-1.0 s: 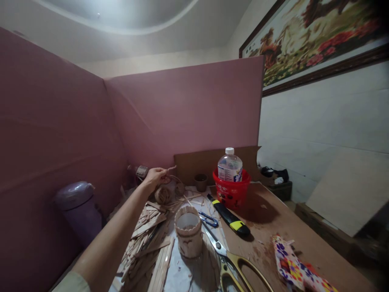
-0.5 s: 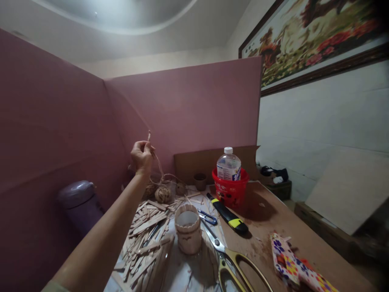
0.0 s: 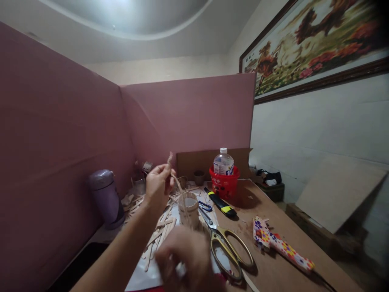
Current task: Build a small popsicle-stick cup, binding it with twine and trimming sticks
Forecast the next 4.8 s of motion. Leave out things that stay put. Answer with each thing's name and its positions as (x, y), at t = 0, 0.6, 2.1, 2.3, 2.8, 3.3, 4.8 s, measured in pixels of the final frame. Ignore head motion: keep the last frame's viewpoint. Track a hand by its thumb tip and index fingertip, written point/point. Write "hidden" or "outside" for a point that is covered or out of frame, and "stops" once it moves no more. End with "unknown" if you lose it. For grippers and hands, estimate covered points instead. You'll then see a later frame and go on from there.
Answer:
braided jute twine length: (180, 189) (209, 230) (212, 254) (219, 258) (221, 254) (223, 260) (220, 261)
left hand: (174, 162)/(170, 168) (207, 217)/(205, 227) (205, 222)/(206, 232) (204, 221)/(205, 232) (195, 214)/(196, 222) (203, 224)/(205, 228) (202, 221)/(201, 227)

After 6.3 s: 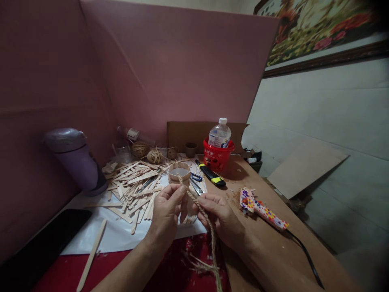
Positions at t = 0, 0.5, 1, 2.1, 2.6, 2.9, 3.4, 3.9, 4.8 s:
braided jute twine length: (210, 225) (213, 227) (214, 224) (187, 201) (185, 199) (185, 195) (189, 202) (197, 194) (197, 195)
left hand: (187, 186)/(184, 193) (185, 186)/(184, 190) (183, 184)/(180, 187) (148, 169)/(148, 179) (139, 169)/(141, 178) (140, 170)/(142, 177) (147, 172)/(142, 170) (196, 197)/(200, 197) (194, 201)/(199, 197)
right hand: (198, 198)/(194, 210) (197, 200)/(196, 211) (198, 199)/(200, 210) (196, 210)/(196, 212) (195, 208)/(194, 209) (197, 204)/(194, 202) (195, 201)/(195, 203) (199, 191)/(201, 197) (199, 193)/(201, 199)

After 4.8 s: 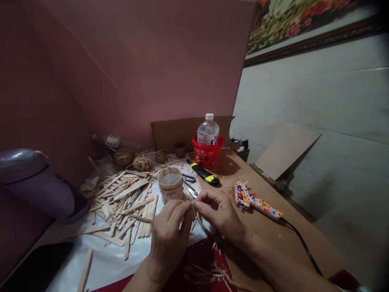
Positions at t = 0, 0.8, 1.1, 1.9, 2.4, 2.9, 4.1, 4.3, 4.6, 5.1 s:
left hand: (189, 211)/(195, 207) (191, 209)/(195, 212) (192, 203)/(194, 210) (193, 202)/(193, 213) (191, 200)/(191, 208) (192, 202)/(190, 210) (192, 206)/(194, 212) stops
right hand: (194, 202)/(197, 207) (193, 206)/(196, 210) (193, 203)/(198, 210) (191, 207)/(195, 208) (192, 204)/(196, 207) (192, 212)/(195, 211) (199, 217)/(195, 219) (199, 218)/(196, 221) (199, 210)/(198, 211) (197, 203)/(196, 207)

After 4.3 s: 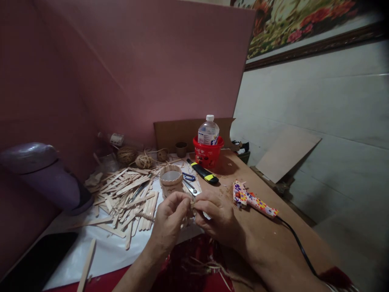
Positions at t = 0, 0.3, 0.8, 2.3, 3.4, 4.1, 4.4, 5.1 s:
right hand: (198, 212)/(194, 214) (198, 205)/(197, 206) (196, 198)/(195, 202) (193, 198)/(197, 203) (191, 201)/(194, 204) (191, 200)/(195, 204) (190, 204)/(193, 207) (195, 201)/(195, 206)

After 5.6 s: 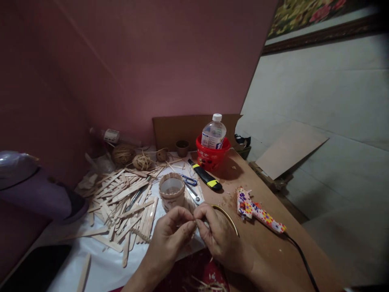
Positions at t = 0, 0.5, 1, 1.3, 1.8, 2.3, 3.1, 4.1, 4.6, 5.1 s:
braided jute twine length: (195, 221) (198, 215) (195, 222) (197, 221) (200, 220) (203, 220) (202, 214) (195, 222) (197, 219) (212, 211)
left hand: (195, 221)/(194, 226) (195, 216)/(196, 216) (195, 218)/(192, 227) (196, 218)/(193, 230) (200, 224)/(195, 227) (201, 224)/(195, 229) (198, 219)/(193, 224) (194, 217)/(191, 222) (193, 216)/(195, 220) (202, 226)/(203, 231)
right hand: (201, 222)/(196, 224) (201, 209)/(201, 213) (197, 218)/(194, 215) (200, 212)/(200, 217) (203, 209)/(205, 213) (214, 198)/(214, 205) (213, 198)/(213, 200) (197, 219)/(197, 225) (200, 212)/(200, 221) (232, 191)/(231, 198)

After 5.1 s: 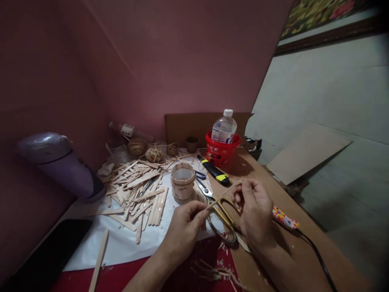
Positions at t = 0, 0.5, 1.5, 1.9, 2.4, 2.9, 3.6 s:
braided jute twine length: (221, 198) (219, 195) (208, 204) (207, 203) (210, 202) (210, 202) (210, 205)
left hand: (211, 210)/(213, 216) (209, 206)/(207, 218) (197, 197)/(201, 200) (202, 200)/(205, 209) (204, 202)/(207, 212) (205, 202)/(205, 210) (207, 205)/(207, 210)
right hand: (243, 179)/(241, 187) (208, 208)/(199, 206) (210, 208)/(206, 209) (210, 209)/(208, 214) (213, 202)/(214, 214) stops

